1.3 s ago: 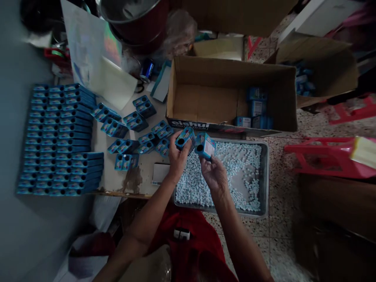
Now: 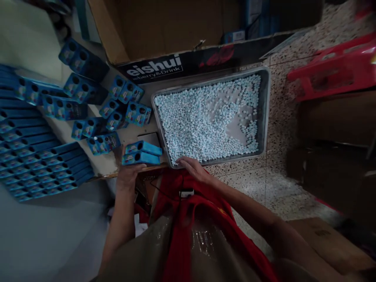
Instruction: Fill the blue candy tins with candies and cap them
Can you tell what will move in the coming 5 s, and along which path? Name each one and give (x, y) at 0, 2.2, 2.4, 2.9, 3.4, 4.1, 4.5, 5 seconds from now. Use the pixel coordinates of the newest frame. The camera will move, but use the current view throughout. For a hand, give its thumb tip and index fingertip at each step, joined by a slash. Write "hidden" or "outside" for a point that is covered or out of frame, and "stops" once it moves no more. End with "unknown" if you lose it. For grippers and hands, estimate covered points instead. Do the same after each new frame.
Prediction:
pair of blue candy tins: (142, 154) (217, 114) (201, 110) (199, 117) (196, 114) (182, 105) (200, 110) (201, 123)
left hand: (147, 167)/(135, 148) (225, 131)/(216, 102) (211, 126)/(197, 99) (205, 127)/(195, 106) (205, 124)/(195, 105) (189, 122)/(183, 93) (199, 128)/(204, 98) (205, 140)/(204, 112)
right hand: (180, 161)/(175, 164) (230, 98)/(220, 95) (245, 97)/(233, 94) (242, 99)/(232, 102) (242, 99)/(223, 105) (232, 86)/(239, 80) (214, 93)/(214, 90) (227, 100)/(219, 105)

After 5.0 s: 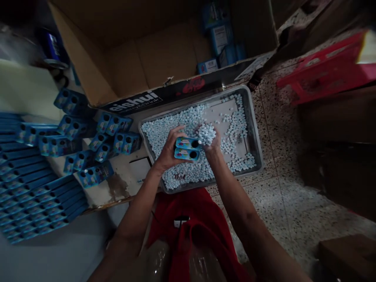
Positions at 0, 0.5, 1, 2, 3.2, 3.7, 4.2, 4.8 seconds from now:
pair of blue candy tins: (187, 149) (174, 149) (170, 148) (161, 142) (169, 158) (155, 160) (158, 165) (138, 165)
left hand: (195, 165)/(189, 138) (189, 153)/(179, 136) (189, 153)/(175, 135) (182, 151)/(166, 131) (183, 155)/(170, 139) (175, 167)/(162, 144) (180, 171)/(168, 150) (171, 173)/(156, 148)
right hand: (213, 122)/(206, 127) (209, 133)/(199, 135) (213, 125)/(199, 132) (198, 143)/(192, 141) (198, 146)/(184, 151) (197, 133)/(198, 130) (185, 134)/(187, 126) (180, 133)/(185, 129)

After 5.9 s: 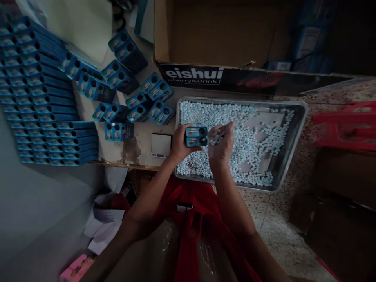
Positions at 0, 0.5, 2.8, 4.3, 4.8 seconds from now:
pair of blue candy tins: (196, 137) (200, 146) (126, 123) stops
pair of blue candy tins: hidden hidden (335, 6) hidden (216, 133)
left hand: (205, 149)/(193, 127) (203, 165)/(202, 135) (236, 72)/(222, 13) unknown
right hand: (235, 121)/(223, 135) (233, 139)/(232, 143) (298, 69)/outside (254, 145)/(254, 139) (235, 136)/(236, 127)

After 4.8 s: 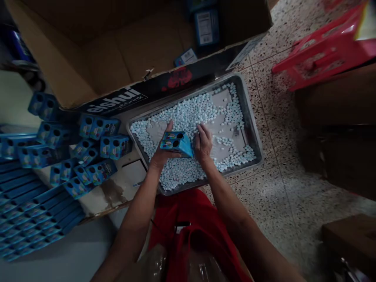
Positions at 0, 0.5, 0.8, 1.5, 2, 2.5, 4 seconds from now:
pair of blue candy tins: (175, 143) (190, 155) (175, 149) (175, 153) (162, 150) (171, 155) (177, 147)
left hand: (182, 157)/(174, 125) (199, 177)/(190, 140) (184, 161)/(169, 140) (185, 160)/(172, 144) (175, 162)/(156, 143) (182, 155)/(166, 148) (189, 155)/(172, 139)
right hand: (198, 134)/(196, 124) (208, 125)/(196, 125) (217, 127)/(201, 125) (206, 140)/(192, 145) (199, 160)/(201, 154) (198, 152)/(197, 139) (200, 139)/(196, 146)

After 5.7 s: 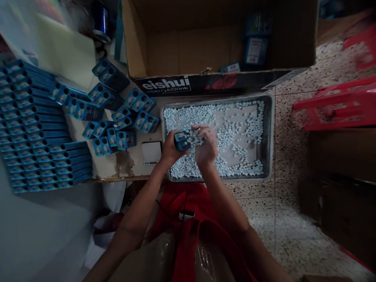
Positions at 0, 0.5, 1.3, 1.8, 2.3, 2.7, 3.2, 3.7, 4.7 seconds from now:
left hand: (192, 151)/(181, 133) (186, 155)/(175, 134) (193, 155)/(180, 136) (194, 153)/(185, 133) (194, 157)/(185, 133) (184, 158)/(175, 135) (192, 155)/(182, 136) (195, 157)/(186, 136) (179, 152)/(185, 133)
right hand: (205, 132)/(197, 140) (194, 158)/(198, 146) (214, 122)/(208, 131) (218, 139)/(210, 145) (202, 145)/(202, 132) (197, 133)/(199, 135) (199, 123)/(199, 135) (209, 129)/(200, 134) (182, 146)/(184, 135)

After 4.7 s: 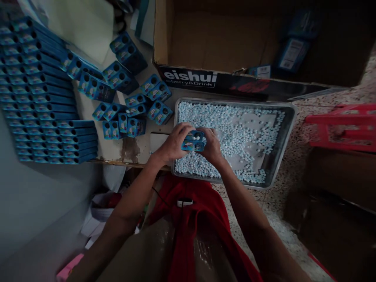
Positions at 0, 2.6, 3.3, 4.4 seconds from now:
pair of blue candy tins: (193, 141) (66, 100) stops
blue candy tin: (292, 55) (152, 62) (170, 117) (192, 135)
blue candy tin: (260, 72) (236, 67) (198, 114) (205, 131)
left hand: (188, 149)/(199, 131) (144, 31)/(131, 26) (157, 104)/(155, 102) (188, 136)/(180, 113)
right hand: (192, 144)/(195, 132) (238, 47)/(247, 42) (191, 122)/(202, 108) (197, 132)/(195, 132)

